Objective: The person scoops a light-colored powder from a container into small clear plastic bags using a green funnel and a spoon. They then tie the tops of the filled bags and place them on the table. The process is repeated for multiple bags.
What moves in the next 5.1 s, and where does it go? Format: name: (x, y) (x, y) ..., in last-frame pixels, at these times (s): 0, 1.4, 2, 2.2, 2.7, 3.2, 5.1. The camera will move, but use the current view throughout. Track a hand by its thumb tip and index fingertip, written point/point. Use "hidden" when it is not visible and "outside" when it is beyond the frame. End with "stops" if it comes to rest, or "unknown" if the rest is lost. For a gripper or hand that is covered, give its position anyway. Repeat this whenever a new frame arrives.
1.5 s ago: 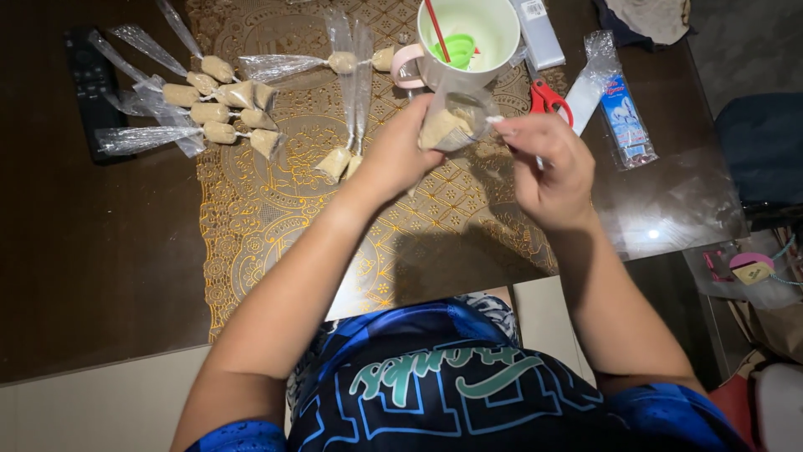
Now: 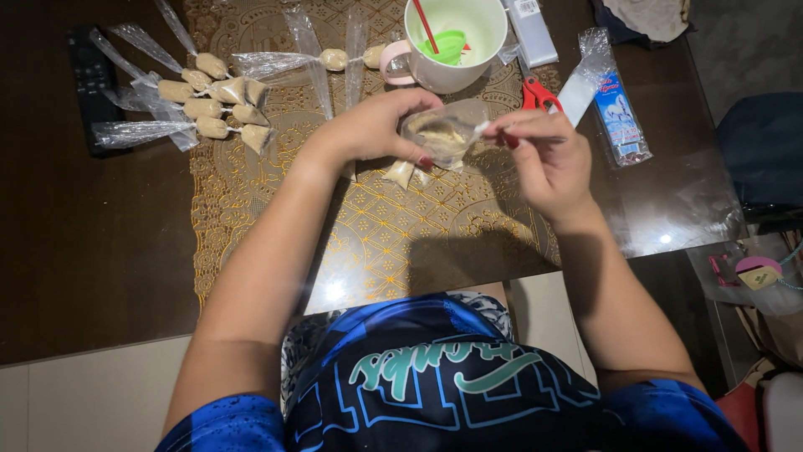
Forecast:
metal spoon: (483, 131) (502, 74) (499, 70) (505, 84) (496, 97) (501, 93) (481, 94)
open clear bag of powder: (443, 132) (449, 114) (448, 118) (448, 115) (433, 118) stops
green funnel: (444, 46) (444, 46) (444, 46) (444, 46) (444, 46) (444, 46) outside
narrow clear bag with powder: (353, 88) (353, 88) (353, 88) (353, 88) (353, 88) (343, 129) (363, 103)
red straw: (425, 25) (425, 25) (425, 25) (425, 25) (425, 25) (425, 25) (448, 21)
left hand: (424, 168)/(439, 114) (436, 146)/(439, 88) (436, 152)/(436, 86) (439, 142)/(438, 84) (412, 127)/(413, 71) (363, 50)/(332, 25) (408, 47)/(399, 22)
right hand: (512, 138)/(513, 131) (515, 74)/(510, 66) (517, 66)/(512, 61) (518, 72)/(520, 66) (518, 89)/(529, 56) (519, 94)/(536, 56) outside

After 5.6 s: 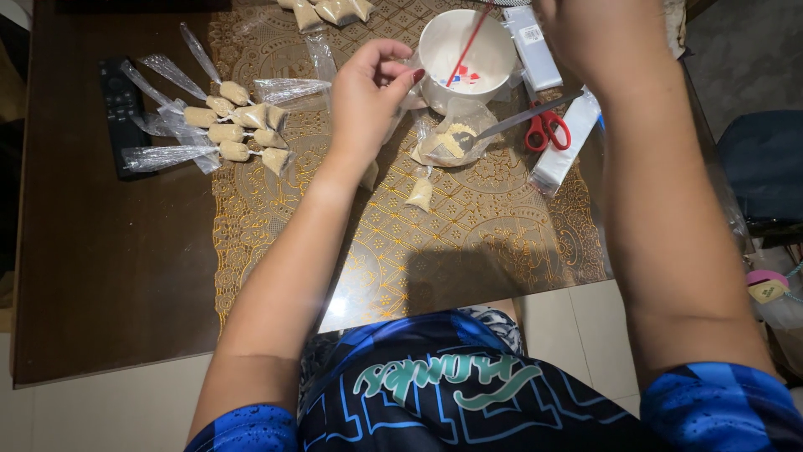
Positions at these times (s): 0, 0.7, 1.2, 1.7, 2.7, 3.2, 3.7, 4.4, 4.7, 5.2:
metal spoon: (514, 121) (514, 121) (514, 121) (514, 121) (509, 112) (530, 99) (492, 69) (525, 74) (482, 108) (522, 106)
green funnel: (482, 10) (460, 4) (452, 14) (426, 41) (411, 119) (411, 113) stops
left hand: (417, 73)/(408, 52) (417, 74)/(408, 51) (417, 77)/(408, 53) (423, 92)/(417, 75) (399, 145)/(403, 130) stops

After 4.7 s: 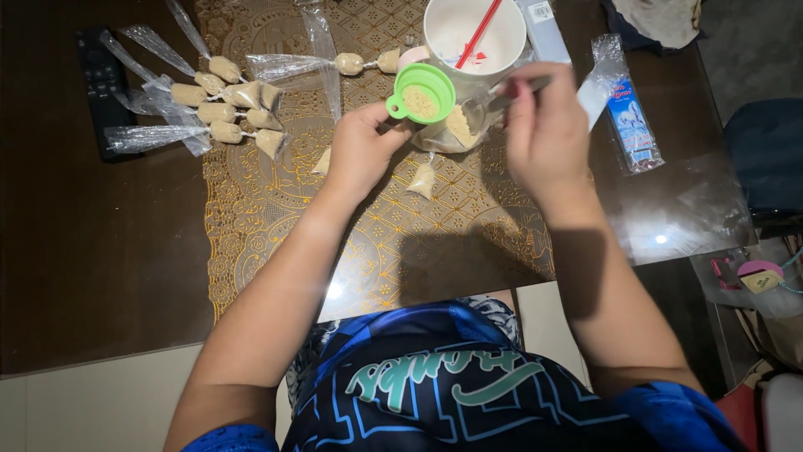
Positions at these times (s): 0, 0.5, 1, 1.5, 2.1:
metal spoon: (504, 93) (543, 92) (566, 50) (531, 51) (511, 96)
right hand: (523, 84)/(524, 83) (586, 61)/(582, 70) (639, 14)/(636, 10) (579, 22)/(577, 23) (536, 78)/(532, 75)

